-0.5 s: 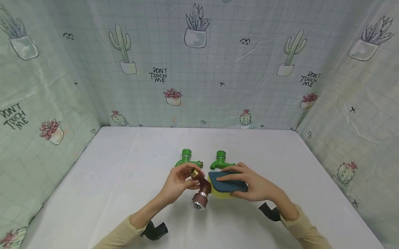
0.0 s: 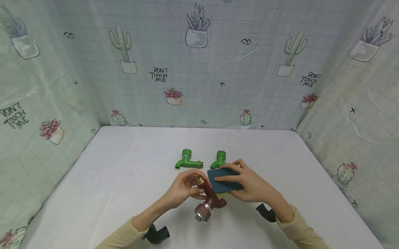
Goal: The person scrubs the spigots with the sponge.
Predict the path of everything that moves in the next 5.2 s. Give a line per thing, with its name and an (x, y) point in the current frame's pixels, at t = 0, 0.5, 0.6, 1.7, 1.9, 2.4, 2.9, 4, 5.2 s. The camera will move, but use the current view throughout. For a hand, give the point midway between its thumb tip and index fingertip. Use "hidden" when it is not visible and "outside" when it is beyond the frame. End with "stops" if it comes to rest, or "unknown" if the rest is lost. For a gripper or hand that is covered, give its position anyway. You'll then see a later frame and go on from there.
brown spigot: (209, 199) (205, 185) (203, 181) (195, 175) (192, 176) (198, 180) (198, 183) (201, 179) (196, 183)
blue and yellow sponge: (224, 182) (231, 176) (228, 182) (217, 184) (217, 183) (221, 182) (228, 183) (222, 176) (218, 182)
left hand: (204, 186) (198, 174) (197, 171) (196, 168) (195, 166) (191, 167) (190, 170) (194, 168) (192, 173)
right hand: (221, 186) (227, 181) (224, 186) (211, 192) (211, 191) (216, 190) (225, 192) (219, 177) (213, 187)

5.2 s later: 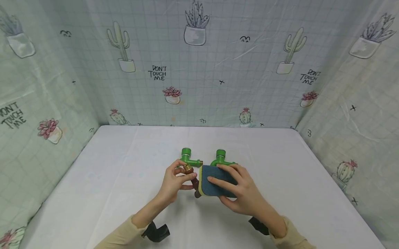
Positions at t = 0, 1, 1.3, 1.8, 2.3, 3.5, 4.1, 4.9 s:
brown spigot: (195, 183) (187, 177) (180, 175) (167, 174) (156, 164) (155, 155) stops
blue and yellow sponge: (218, 181) (230, 180) (235, 179) (239, 178) (246, 176) (250, 175) (246, 177) (242, 177)
left hand: (191, 173) (180, 164) (175, 161) (162, 163) (147, 153) (161, 160) (161, 161) (163, 165)
right hand: (212, 187) (225, 185) (230, 184) (233, 182) (241, 180) (245, 179) (239, 181) (237, 182)

